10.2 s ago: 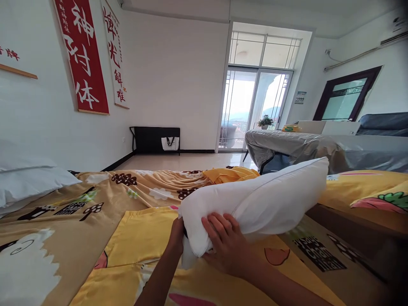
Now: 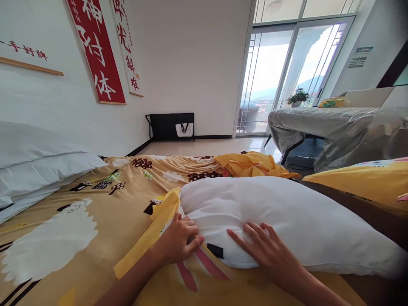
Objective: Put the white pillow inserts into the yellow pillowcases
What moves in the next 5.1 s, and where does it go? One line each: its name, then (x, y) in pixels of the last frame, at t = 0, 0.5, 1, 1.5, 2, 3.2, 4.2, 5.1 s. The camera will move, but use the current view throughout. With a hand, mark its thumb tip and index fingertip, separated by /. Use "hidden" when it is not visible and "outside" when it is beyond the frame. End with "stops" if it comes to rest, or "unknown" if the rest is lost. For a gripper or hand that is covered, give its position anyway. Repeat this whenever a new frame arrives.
white pillow insert: (277, 219) (282, 232) (274, 235) (280, 234) (297, 228) (292, 246) (263, 206) (257, 205)
yellow rabbit-print pillowcase: (172, 251) (166, 239) (158, 241) (160, 245) (165, 247) (174, 241) (190, 208) (184, 205)
left hand: (203, 237)/(193, 244) (219, 233)/(207, 243) (213, 253)/(204, 263) (182, 206)/(180, 209) (174, 183)/(179, 182) (198, 201)/(203, 201) (182, 196)/(177, 206) (188, 202)/(187, 208)
right hand: (252, 244)/(228, 232) (220, 268)/(216, 265) (204, 188)/(199, 177) (205, 198)/(196, 186) (203, 213)/(193, 202) (263, 291)/(247, 261) (221, 193)/(211, 177) (210, 202)/(196, 195)

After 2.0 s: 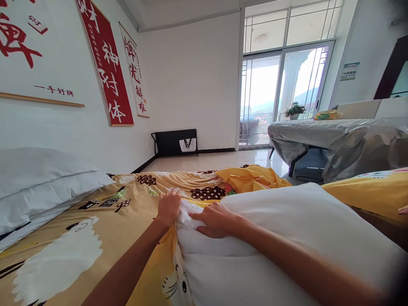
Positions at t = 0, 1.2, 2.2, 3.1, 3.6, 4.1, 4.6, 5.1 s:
white pillow insert: (287, 242) (282, 260) (259, 221) (255, 220) (261, 221) (260, 218) (262, 220) (264, 222)
yellow rabbit-print pillowcase: (164, 263) (173, 258) (191, 225) (185, 222) (192, 210) (191, 214) stops
left hand: (174, 200)/(179, 198) (197, 217)/(202, 217) (183, 213)/(179, 223) (189, 219)/(188, 225) (215, 231)/(210, 238) (188, 223)/(183, 229) (184, 210)/(179, 218) (199, 231)/(197, 235)
right hand: (199, 229)/(191, 218) outside/(240, 277) (219, 209)/(210, 193) (210, 218)/(196, 211) (205, 216)/(201, 215) (210, 224)/(203, 218) (206, 224)/(203, 225) (205, 223)/(202, 224)

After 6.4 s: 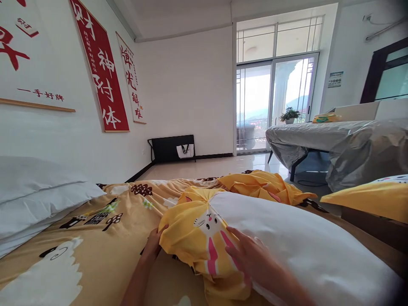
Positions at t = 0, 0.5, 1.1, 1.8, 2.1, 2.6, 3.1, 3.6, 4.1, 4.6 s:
white pillow insert: (293, 245) (300, 249) (300, 262) (300, 268) (301, 270) (297, 270) (297, 272) (296, 270) (296, 267) (301, 277)
yellow rabbit-print pillowcase: (201, 238) (203, 238) (196, 248) (201, 279) (199, 274) (195, 276) (196, 280) (193, 276) (201, 278) (202, 290)
left hand: (171, 224)/(172, 228) (172, 221)/(172, 216) (171, 230)/(176, 217) (171, 225)/(175, 224) (165, 227)/(169, 223) (157, 240)/(160, 231) (154, 221)/(165, 231) (151, 218)/(154, 222) (159, 222)/(165, 222) (171, 238)/(175, 226)
right hand: (231, 244)/(225, 232) (207, 266)/(198, 236) (203, 258)/(198, 227) (169, 218)/(177, 222) (173, 193)/(176, 203) (149, 203)/(159, 213) (161, 218)/(170, 226) (168, 213)/(176, 218) (179, 221)/(177, 220) (177, 235)/(175, 235)

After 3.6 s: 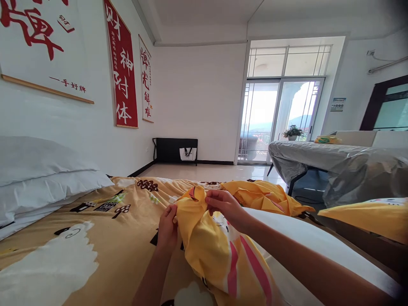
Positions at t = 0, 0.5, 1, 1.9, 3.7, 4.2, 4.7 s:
white pillow insert: (306, 247) (306, 245) (309, 253) (307, 256) hidden (301, 260) (301, 266)
yellow rabbit-print pillowcase: (220, 251) (226, 253) (228, 261) (217, 258) hidden (198, 248) (196, 252)
left hand: (179, 205)/(178, 209) (186, 209)/(190, 210) (200, 221)/(200, 213) (173, 211)/(176, 222) unknown
right hand: (203, 199)/(206, 205) (209, 208)/(205, 207) (204, 219)/(202, 220) (195, 215)/(201, 218) (254, 246)/(265, 256) (250, 287)/(233, 270) outside/(242, 284)

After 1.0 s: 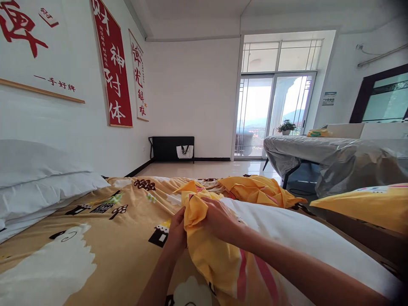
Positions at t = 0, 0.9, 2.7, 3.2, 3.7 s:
white pillow insert: (300, 242) (297, 245) hidden (292, 249) (293, 255)
yellow rabbit-print pillowcase: (223, 255) (212, 252) hidden (195, 244) (193, 248)
left hand: (195, 218)/(196, 210) (169, 209)/(171, 220) unknown
right hand: (199, 216)/(198, 216) (191, 212)/(197, 214) (249, 238)/(260, 247) (244, 278)/(229, 263) outside/(237, 276)

